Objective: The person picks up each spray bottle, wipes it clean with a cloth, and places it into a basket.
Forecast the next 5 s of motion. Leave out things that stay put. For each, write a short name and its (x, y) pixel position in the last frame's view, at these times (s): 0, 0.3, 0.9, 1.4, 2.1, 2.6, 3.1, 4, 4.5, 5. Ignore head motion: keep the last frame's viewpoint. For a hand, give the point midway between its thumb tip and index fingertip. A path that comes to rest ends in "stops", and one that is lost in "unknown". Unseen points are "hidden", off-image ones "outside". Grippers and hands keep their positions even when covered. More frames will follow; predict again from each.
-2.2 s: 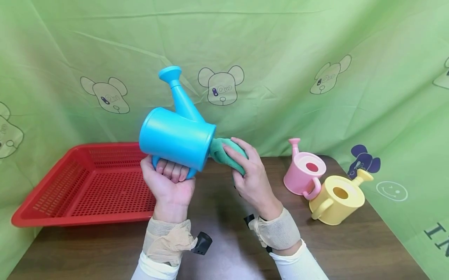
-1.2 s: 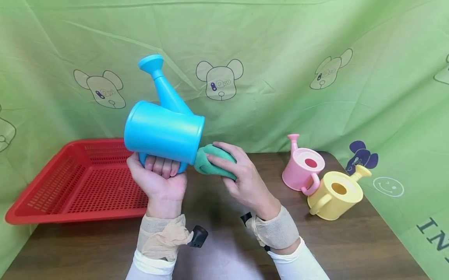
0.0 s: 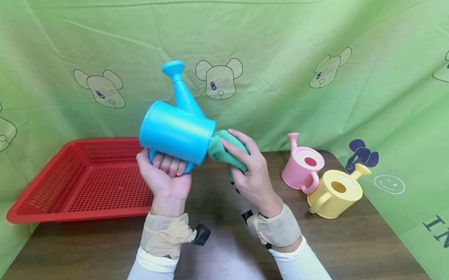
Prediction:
blue watering can: (177, 133) (180, 134) (182, 134) (187, 135) (197, 145) (201, 147) (206, 151) (211, 158) (212, 161) (212, 163)
green cleaning cloth: (227, 149) (232, 146) (235, 144) (253, 136) (242, 143) (245, 142) (246, 141) (240, 143) (237, 145) (235, 147)
left hand: (159, 157) (160, 156) (161, 156) (159, 154) (186, 159) (195, 165) (203, 168) (206, 167) (204, 165) (203, 164)
right hand: (233, 151) (238, 147) (242, 145) (260, 135) (253, 144) (255, 143) (255, 141) (248, 144) (246, 146) (245, 150)

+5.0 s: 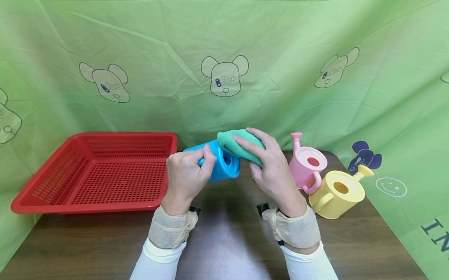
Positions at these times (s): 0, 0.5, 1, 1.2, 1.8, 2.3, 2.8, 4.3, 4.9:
blue watering can: (217, 160) (214, 160) (210, 154) (209, 153) (212, 155) (194, 141) (180, 134) (185, 133) (188, 134)
green cleaning cloth: (239, 145) (237, 149) (236, 151) (238, 151) (244, 145) (266, 132) (246, 140) (225, 148) (238, 139)
left hand: (207, 161) (204, 159) (198, 156) (197, 156) (202, 158) (164, 148) (153, 151) (179, 158) unknown
right hand: (250, 148) (249, 152) (248, 156) (251, 156) (258, 147) (275, 133) (257, 143) (235, 153) (247, 143)

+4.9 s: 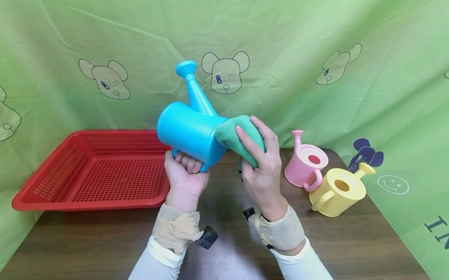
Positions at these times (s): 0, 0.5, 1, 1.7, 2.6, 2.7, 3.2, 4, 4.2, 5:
blue watering can: (188, 132) (191, 132) (185, 132) (175, 130) (173, 129) (172, 129) (176, 127) (178, 128) (183, 129) (150, 139)
green cleaning cloth: (239, 137) (243, 136) (238, 140) (225, 153) (217, 161) (217, 161) (219, 159) (225, 152) (237, 143) (243, 142)
right hand: (248, 141) (251, 138) (246, 141) (233, 156) (225, 166) (225, 166) (228, 163) (236, 154) (246, 145) (254, 141)

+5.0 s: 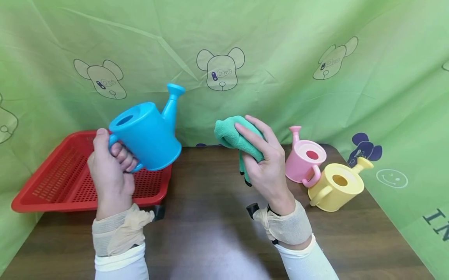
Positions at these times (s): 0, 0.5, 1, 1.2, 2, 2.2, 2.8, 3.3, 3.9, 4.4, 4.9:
blue watering can: (146, 137) (134, 158) (140, 165) (141, 167) (145, 173) (148, 170) (147, 170) (146, 168) stops
left hand: (111, 143) (115, 151) (131, 159) (138, 162) (145, 169) (146, 169) (139, 182) (140, 180) (141, 183) (138, 185) (136, 185)

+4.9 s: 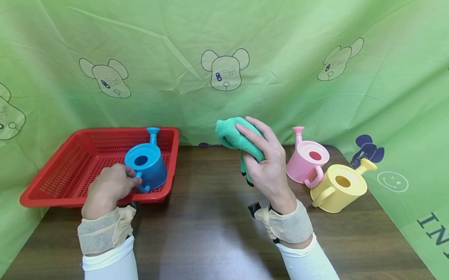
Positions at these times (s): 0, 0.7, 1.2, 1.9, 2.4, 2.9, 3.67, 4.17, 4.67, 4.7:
green cleaning cloth: (240, 138) (239, 138) (238, 138) (243, 137) (270, 130) (306, 129) (353, 139) (351, 140) (355, 141) (354, 141)
yellow watering can: (340, 188) (340, 188) (340, 188) (340, 188) (340, 188) (340, 188) (340, 188) (355, 206) (352, 208) (352, 208)
left hand: (140, 184) (139, 183) (139, 185) (145, 147) (240, 170) (300, 194) (332, 207) (334, 211) unknown
right hand: (248, 137) (247, 137) (247, 138) (252, 136) (277, 125) (314, 120) (363, 132) (361, 133) (364, 136) (364, 136)

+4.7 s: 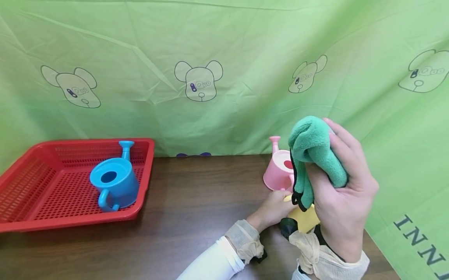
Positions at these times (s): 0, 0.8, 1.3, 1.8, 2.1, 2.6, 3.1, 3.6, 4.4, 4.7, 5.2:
green cleaning cloth: (314, 150) (316, 154) (312, 154) (303, 150) (289, 144) (259, 128) (235, 130) (236, 128) (227, 129) (225, 131) (223, 134)
yellow watering can: (304, 218) (287, 207) (254, 166) (213, 145) (202, 142) (192, 136) (180, 132) (186, 132) (189, 132) (187, 131) (183, 131)
left hand: (300, 206) (285, 187) (238, 157) (190, 140) (178, 138) (165, 135) (156, 133) (161, 134) (165, 133) (162, 133) (159, 133)
right hand: (323, 146) (324, 149) (320, 148) (311, 146) (297, 136) (268, 122) (245, 124) (246, 122) (237, 127) (234, 130) (233, 133)

